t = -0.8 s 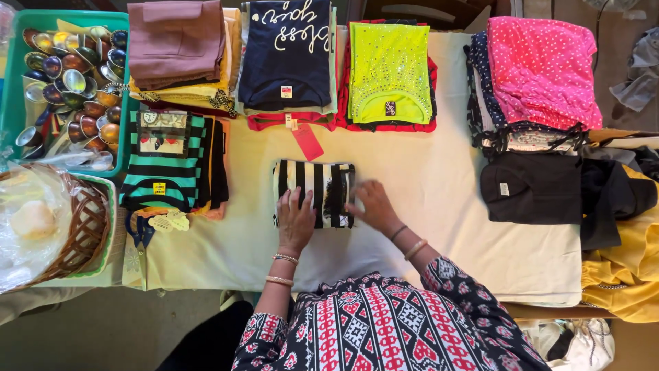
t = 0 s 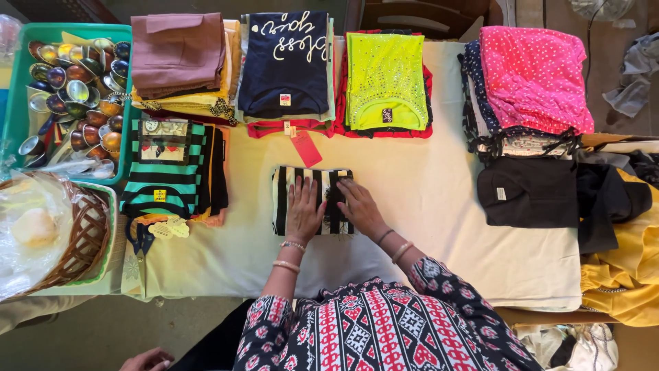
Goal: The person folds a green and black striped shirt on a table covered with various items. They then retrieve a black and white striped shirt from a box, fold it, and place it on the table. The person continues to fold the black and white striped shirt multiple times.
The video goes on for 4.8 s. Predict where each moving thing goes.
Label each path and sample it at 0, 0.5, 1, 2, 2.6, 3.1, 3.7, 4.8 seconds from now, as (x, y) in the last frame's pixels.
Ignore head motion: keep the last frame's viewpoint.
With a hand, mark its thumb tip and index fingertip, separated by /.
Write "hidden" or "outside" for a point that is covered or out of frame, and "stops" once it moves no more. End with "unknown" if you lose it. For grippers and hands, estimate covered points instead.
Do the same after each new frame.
black and white striped shirt: (313, 201) (313, 201) (313, 201) (317, 198) (350, 196) (341, 197) (347, 212) (354, 210)
left hand: (326, 202)/(314, 179) (306, 192)/(287, 170) (296, 213)/(277, 192) (288, 200)/(312, 187) (313, 180)/(333, 173) (337, 219)/(311, 191) (321, 233)/(318, 216) (342, 220)/(331, 215)
right hand: (338, 204)/(339, 182) (332, 208)/(337, 176) (344, 239)/(352, 202) (308, 209)/(300, 186) (376, 199)/(366, 186) (368, 208)/(370, 194) (375, 228)/(386, 211) (373, 208)/(380, 202)

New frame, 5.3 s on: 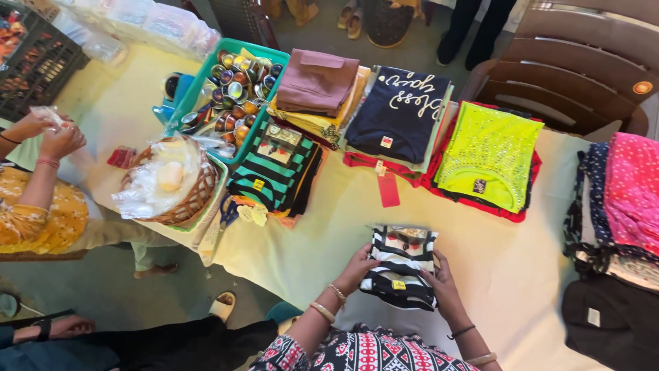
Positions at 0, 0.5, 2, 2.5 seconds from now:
black and white striped shirt: (401, 266) (295, 178) (283, 171) (283, 171)
left hand: (381, 263)/(385, 246) (271, 173)/(281, 150) (320, 149)/(297, 132) (301, 144)/(278, 129)
right hand: (422, 272)/(431, 250) (317, 187)/(320, 164) (377, 243)/(378, 225) (378, 238)/(379, 220)

